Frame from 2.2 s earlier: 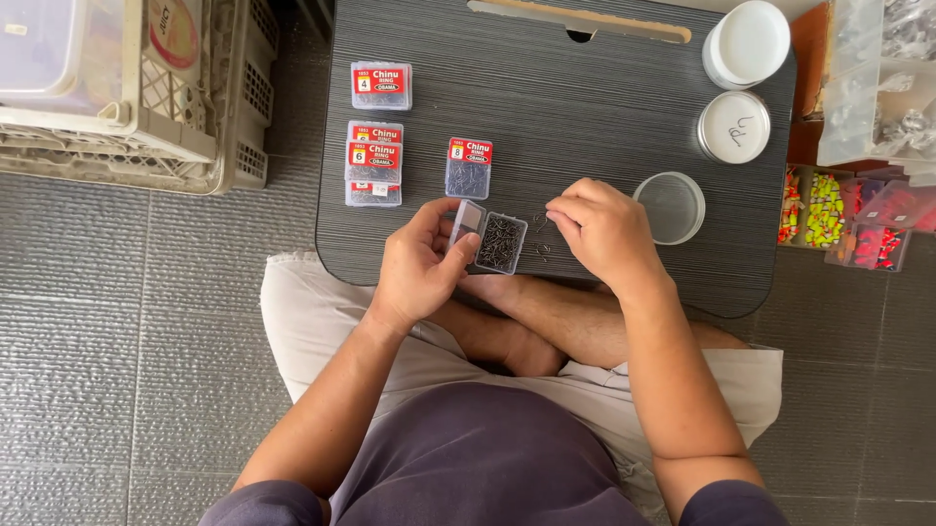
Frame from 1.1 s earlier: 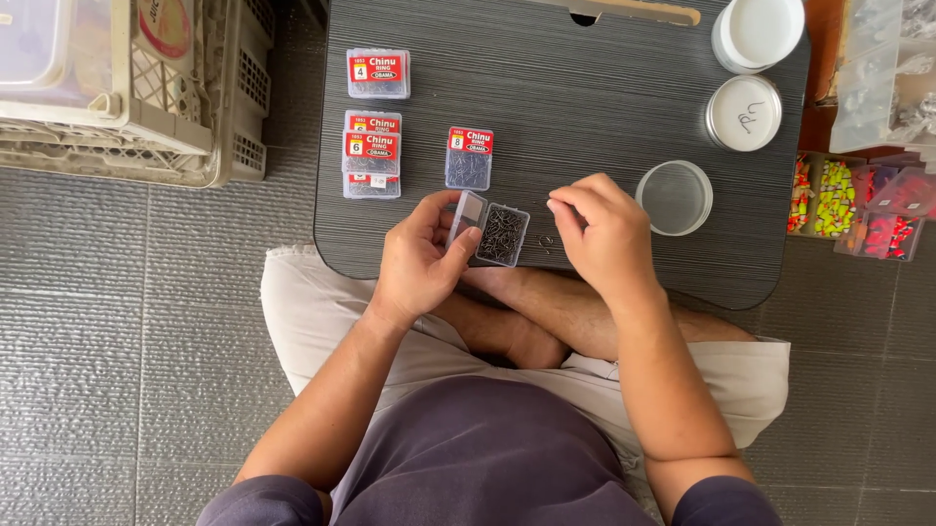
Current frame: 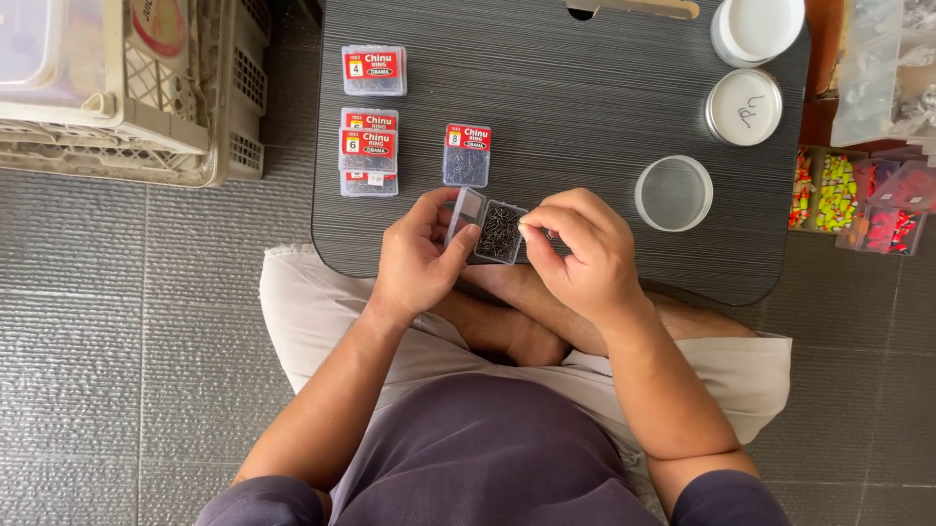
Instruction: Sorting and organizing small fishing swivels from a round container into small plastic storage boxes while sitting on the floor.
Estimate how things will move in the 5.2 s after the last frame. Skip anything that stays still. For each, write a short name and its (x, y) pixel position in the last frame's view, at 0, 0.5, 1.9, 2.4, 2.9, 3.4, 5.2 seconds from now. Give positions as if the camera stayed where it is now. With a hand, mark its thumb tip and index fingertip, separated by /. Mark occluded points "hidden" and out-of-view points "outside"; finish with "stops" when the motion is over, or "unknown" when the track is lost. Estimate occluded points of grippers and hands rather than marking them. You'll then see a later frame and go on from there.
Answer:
clear hook box with red Chinu label: (491, 229) (494, 228) (488, 234) (482, 237) (486, 236) (497, 232) (501, 140)
left hand: (473, 227)/(460, 191) (473, 228)/(460, 191) (472, 238)/(453, 196) (463, 268)/(438, 215) (477, 275)/(452, 220) (498, 271)/(505, 245) unknown
right hand: (526, 220)/(524, 225) (582, 254)/(580, 252) (548, 228)/(549, 227) (527, 224)/(532, 235) (535, 233)/(527, 223) (515, 252)/(515, 242) outside

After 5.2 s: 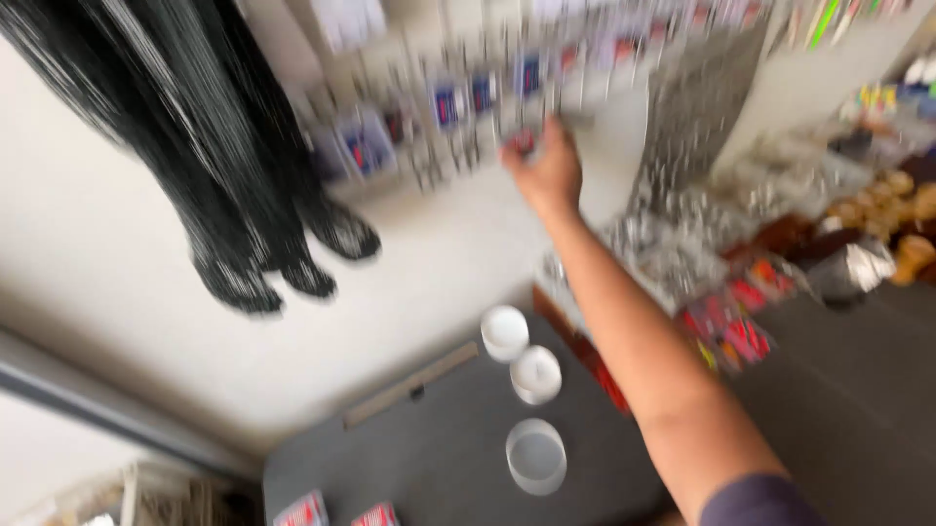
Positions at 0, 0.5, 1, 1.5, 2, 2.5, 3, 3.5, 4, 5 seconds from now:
small clear hook box with red label: (522, 143) (537, 165) (543, 253) (438, 503) outside outside outside stops
round white jar lid: (535, 376) (535, 376) (535, 376) (535, 376) (535, 376) (535, 376) (535, 376) (535, 376) (520, 391) (485, 426)
right hand: (507, 153)/(538, 137) (517, 173)/(550, 156) (512, 274)/(540, 247) (447, 510)/(452, 504) outside outside/(463, 523) outside (544, 396)/(537, 396) (531, 390)/(533, 391) (504, 425)/(508, 428)

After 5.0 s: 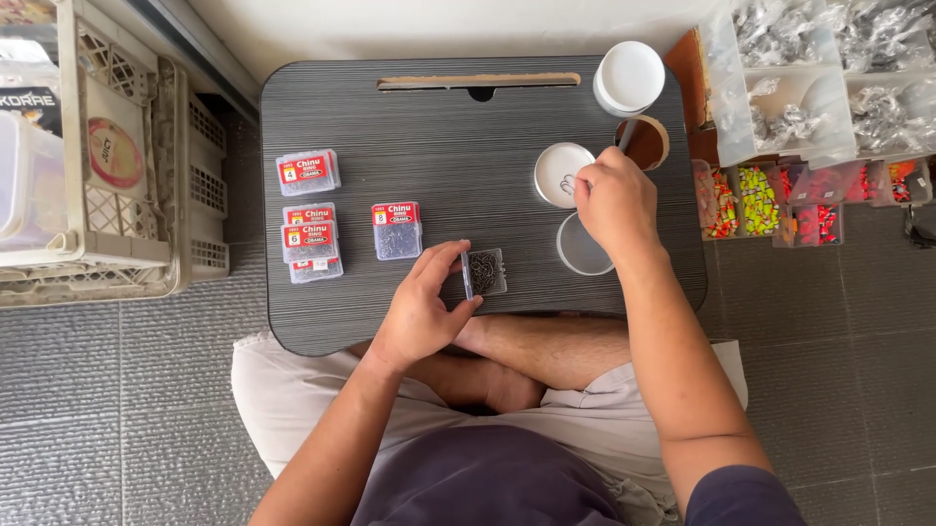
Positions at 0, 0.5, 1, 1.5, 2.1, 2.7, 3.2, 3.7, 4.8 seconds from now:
small dark fishing hook: hidden hidden hidden hidden (560, 183) (560, 183) (560, 183) (495, 279) hidden
left hand: (476, 303)/(467, 246) (477, 304)/(466, 246) (476, 304)/(466, 246) (474, 305)/(465, 247) (477, 303)/(467, 244) (475, 303)/(466, 244) (476, 302)/(467, 245) (475, 304)/(467, 245) (490, 292)/(495, 260)
right hand: (582, 181)/(584, 187) (521, 256)/(518, 262) (587, 199)/(585, 197) (583, 183)/(585, 190) (526, 258)/(524, 268) (580, 193)/(579, 194) (570, 190)/(570, 196) (507, 269)/(507, 278) (492, 293)/(515, 245)

